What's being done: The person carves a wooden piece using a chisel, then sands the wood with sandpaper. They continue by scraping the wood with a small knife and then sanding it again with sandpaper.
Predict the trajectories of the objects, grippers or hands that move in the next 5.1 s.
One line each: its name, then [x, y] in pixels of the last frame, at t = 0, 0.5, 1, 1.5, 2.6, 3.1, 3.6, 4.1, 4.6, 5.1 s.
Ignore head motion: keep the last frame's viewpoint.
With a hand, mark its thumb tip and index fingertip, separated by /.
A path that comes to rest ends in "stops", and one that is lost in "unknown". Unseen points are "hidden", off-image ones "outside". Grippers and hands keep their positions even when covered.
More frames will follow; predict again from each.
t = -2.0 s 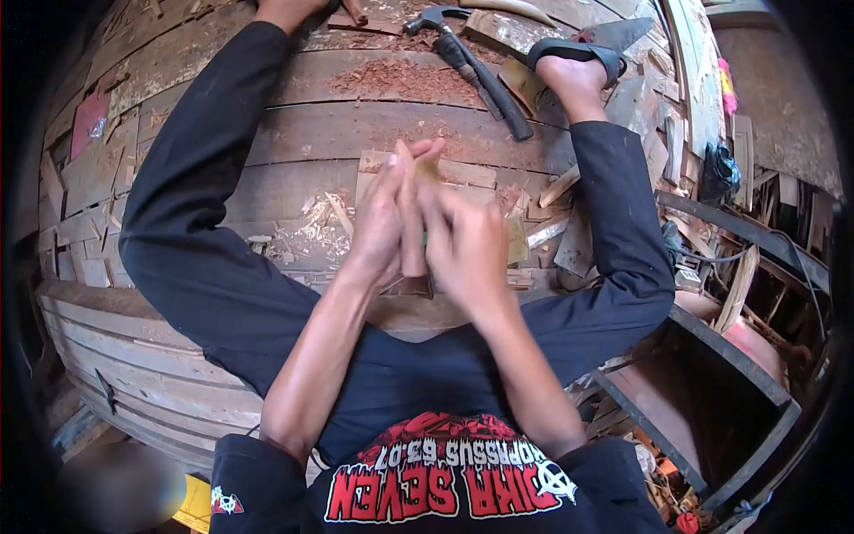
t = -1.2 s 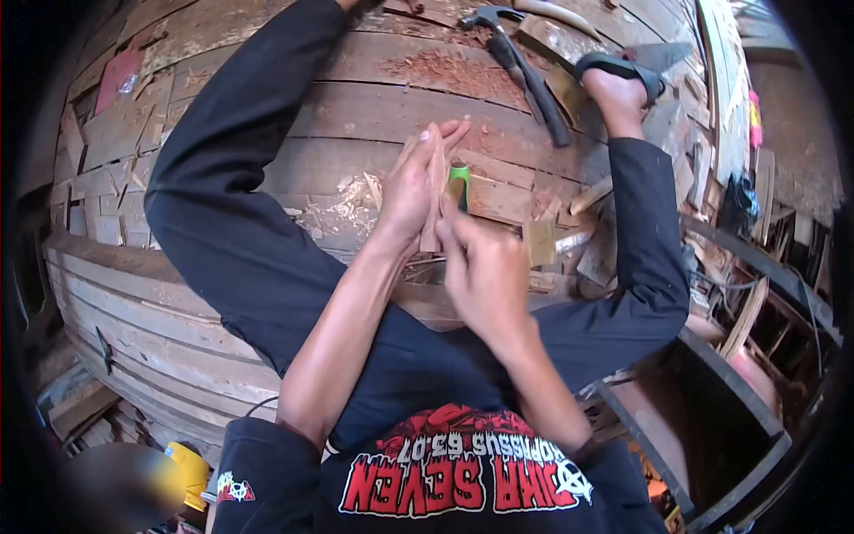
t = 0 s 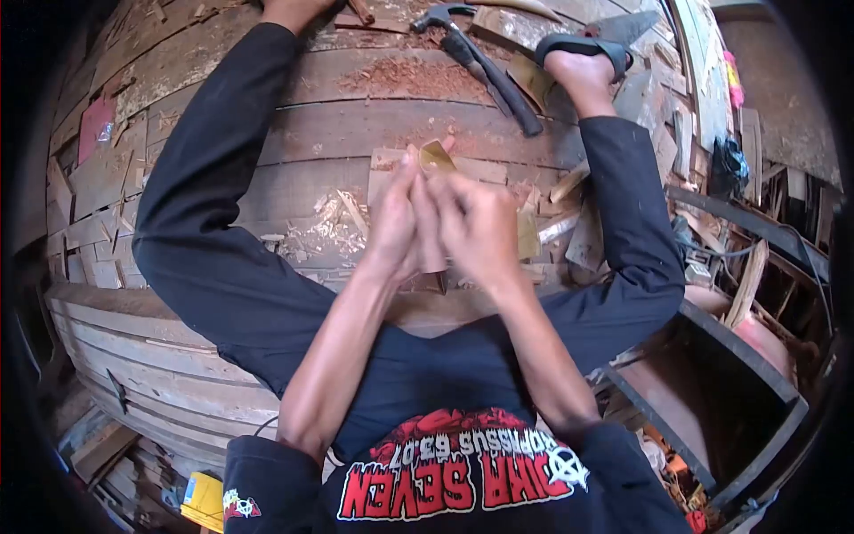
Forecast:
small carved wooden piece: [426, 216] [406, 199] [414, 211] [387, 218] [391, 213] [408, 200] [413, 206] [439, 203] stops
sheet of sandpaper: [435, 160] [415, 198] [424, 169] [527, 185] [502, 200] [493, 186] [499, 176] [488, 169] [482, 191] [479, 179]
left hand: [407, 158]/[441, 151] [388, 143]/[420, 130] [398, 149]/[424, 141] [370, 151]/[385, 165] [379, 166]/[403, 176] [410, 166]/[428, 178] [403, 184]/[434, 201] [426, 186]/[456, 214] [422, 191]/[453, 218] [429, 186]/[452, 219]
right hand: [436, 196]/[429, 190] [421, 220]/[415, 213] [434, 237]/[420, 227] [550, 161]/[544, 154] [503, 170]/[516, 170] [486, 185]/[522, 157] [506, 167]/[506, 157] [476, 182]/[473, 166] [458, 207]/[450, 191] [463, 192]/[459, 184]

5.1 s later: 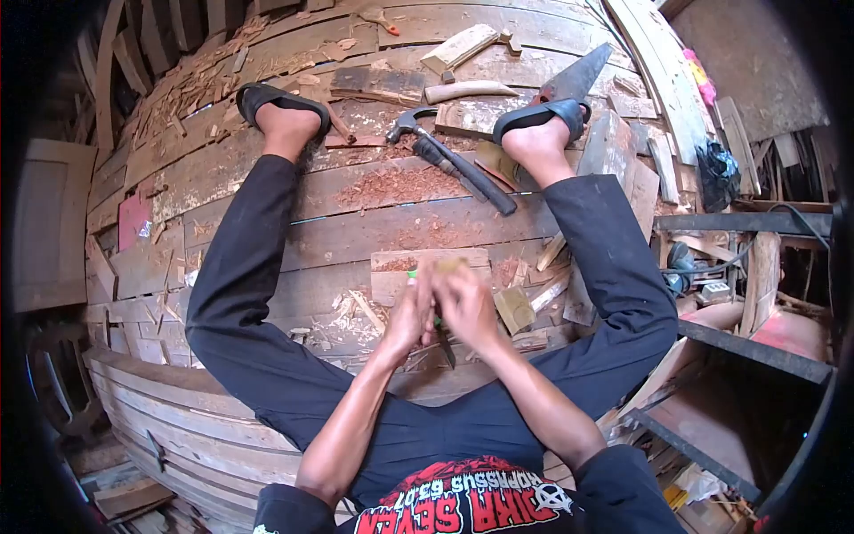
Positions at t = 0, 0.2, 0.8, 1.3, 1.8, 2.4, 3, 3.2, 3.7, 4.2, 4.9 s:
small carved wooden piece: [424, 294] [424, 290] [431, 298] [429, 295] [427, 298] [442, 307] [443, 304] [434, 307] [444, 300] [450, 304] [456, 313]
sheet of sandpaper: [450, 270] [445, 280] [452, 271] [444, 283] [450, 294] [458, 267] [452, 264] [441, 279] [448, 261] [456, 267] [498, 247]
left hand: [413, 281]/[437, 305] [410, 281]/[431, 310] [416, 285]/[442, 308] [420, 281]/[436, 309] [420, 290]/[438, 321] [429, 298]/[448, 329] [429, 292]/[450, 317] [421, 291]/[442, 320] [431, 296]/[453, 322] [437, 291]/[456, 317] [441, 304]/[469, 296]
right hand: [437, 283]/[435, 276] [430, 295]/[425, 283] [436, 291]/[431, 281] [427, 297]/[423, 284] [429, 300]/[427, 299] [442, 283]/[442, 279] [438, 269]/[437, 265] [438, 283]/[442, 285] [444, 260]/[448, 270] [449, 271]/[450, 274] [512, 232]/[505, 232]

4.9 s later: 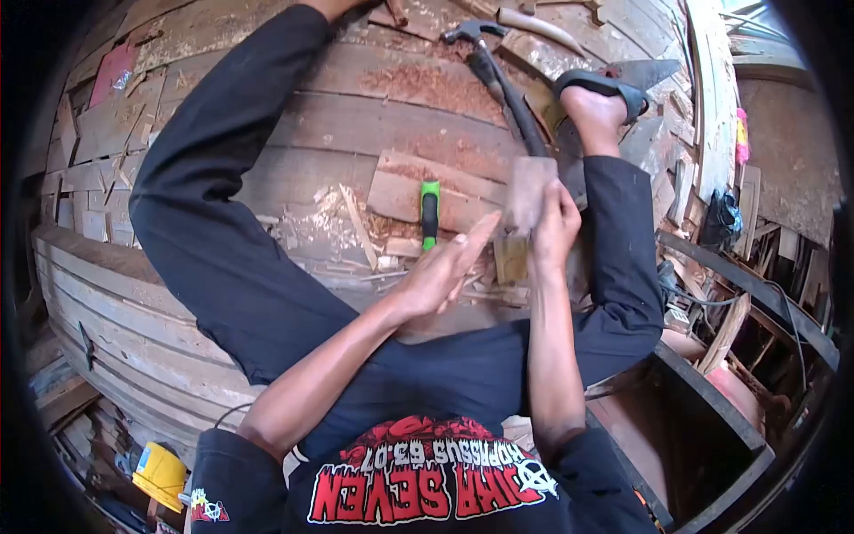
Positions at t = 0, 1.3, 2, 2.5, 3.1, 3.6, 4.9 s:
small carved wooden piece: [472, 247] [411, 195] [444, 176] [468, 185] [503, 204] [521, 219] [516, 236]
sheet of sandpaper: [530, 192] [482, 211] [498, 201] [491, 208] [498, 207] stops
left hand: [464, 232]/[488, 232] [363, 149]/[403, 161] [390, 151]/[413, 149] [412, 155]/[456, 158] [461, 216]/[458, 225] [459, 190]/[462, 198] [493, 263]/[472, 257]
right hand: [553, 183]/[541, 179] [506, 200]/[512, 196] [471, 199]/[488, 163] [495, 179]/[494, 166] [531, 174]/[533, 164] [560, 175]/[531, 183] [575, 182]/[559, 205]

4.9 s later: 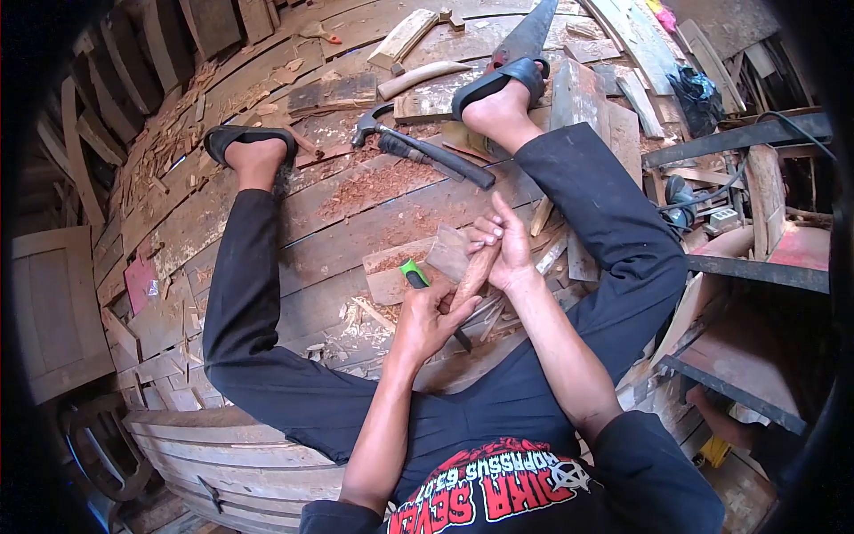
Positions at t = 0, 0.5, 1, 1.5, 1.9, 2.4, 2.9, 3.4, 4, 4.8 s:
small carved wooden piece: [476, 270] [446, 279] [399, 287] [390, 293] [396, 295] [385, 287] [413, 295] [415, 286] [417, 278] [413, 278]
sheet of sandpaper: [452, 252] [458, 245] [453, 253] [460, 232] [450, 253] [426, 259] [454, 223] [418, 249] [421, 261] [432, 272]
left hand: [469, 302]/[453, 306] [434, 274]/[455, 295] [372, 262]/[398, 263] [359, 258]/[388, 257] [376, 260]/[405, 268] [398, 258]/[404, 270] [389, 263]/[419, 271] [401, 266]/[428, 273] [404, 263]/[428, 287] [408, 266]/[422, 274]
right hand: [499, 193]/[500, 221] [445, 225]/[434, 244] [446, 242]/[452, 216] [440, 254]/[462, 211] [461, 214]/[436, 231] [444, 247]/[429, 228] [447, 227]/[443, 212] [419, 261]/[415, 238] [418, 270]/[418, 251] [423, 274]/[441, 293]

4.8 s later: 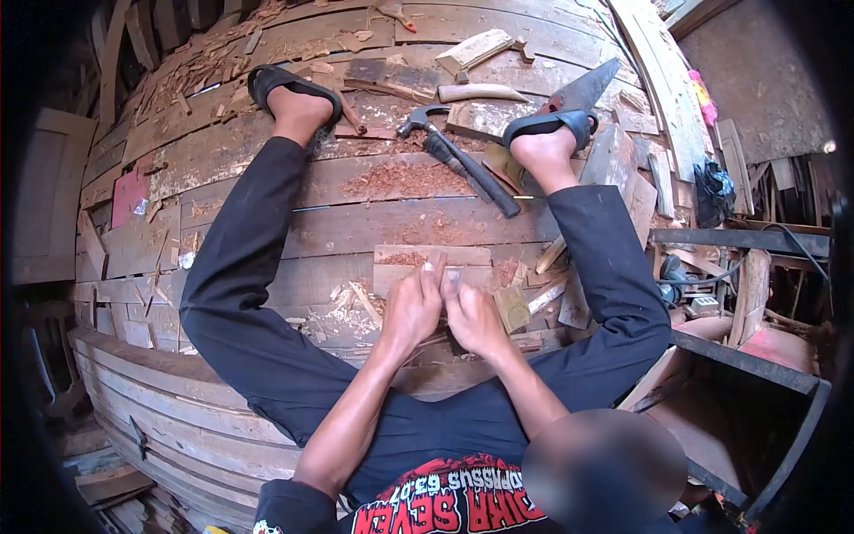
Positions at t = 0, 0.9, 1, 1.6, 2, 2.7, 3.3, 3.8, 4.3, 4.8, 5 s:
small carved wooden piece: [432, 280] [441, 279] [436, 281] [452, 284] [450, 283] [443, 279] [459, 284] [456, 280] [461, 279] [434, 279] [452, 272]
sheet of sandpaper: [451, 280] [458, 267] [457, 276] [462, 266] [460, 265] [461, 275] [458, 259] [455, 258] [463, 247] [453, 250] [458, 245]
left hand: [434, 267]/[440, 279] [438, 264]/[439, 279] [434, 266]/[435, 282] [442, 273]/[441, 288] [448, 272]/[446, 283] [444, 265]/[442, 278] [457, 275]/[452, 287] [452, 273]/[448, 284] [462, 273]/[453, 274] [439, 259]/[419, 259] [452, 267]/[429, 267]
right hand: [445, 279]/[451, 302] [458, 260]/[457, 284] [452, 270]/[455, 289] [469, 266]/[460, 285] [472, 259]/[460, 284] [475, 258]/[461, 274] [483, 242]/[464, 269] [479, 244]/[465, 269] [499, 238]/[463, 244] [476, 246]/[452, 259] [476, 248]/[460, 273]

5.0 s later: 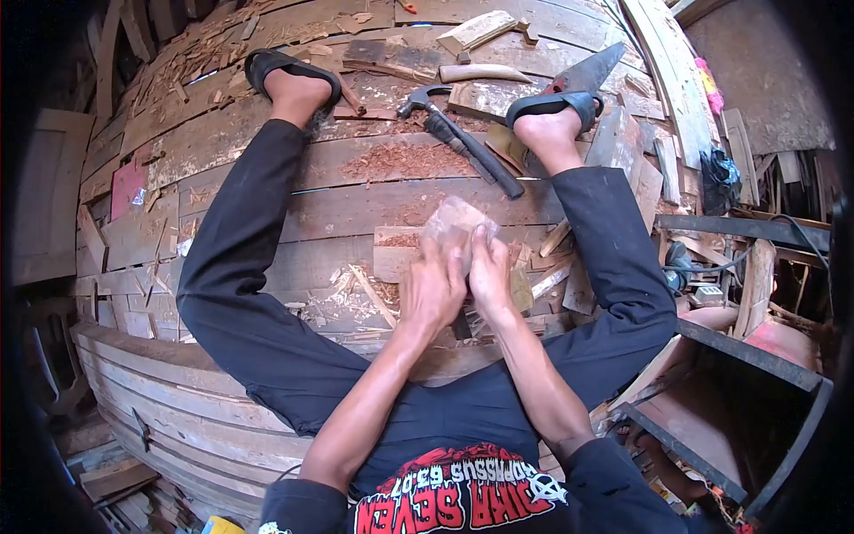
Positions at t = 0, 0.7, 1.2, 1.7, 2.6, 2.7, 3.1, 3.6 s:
small carved wooden piece: [454, 254] [448, 248] [454, 233] [448, 224] [446, 228] [464, 243] [359, 240] [359, 246]
sheet of sandpaper: [460, 226] [460, 230] [474, 227] [468, 237] [467, 238] [492, 193] [558, 212] [482, 234]
left hand: [453, 248]/[430, 248] [452, 246]/[431, 251] [458, 227]/[451, 215] [456, 217]/[452, 209] [454, 216]/[453, 205] [459, 223]/[452, 218] [349, 211]/[371, 222] [337, 233]/[349, 216]
right hand: [479, 229]/[462, 255] [470, 226]/[455, 249] [475, 228]/[467, 254] [468, 240]/[466, 267] [463, 238]/[463, 263] [501, 197]/[492, 218] [601, 202]/[577, 196] [490, 227]/[503, 200]

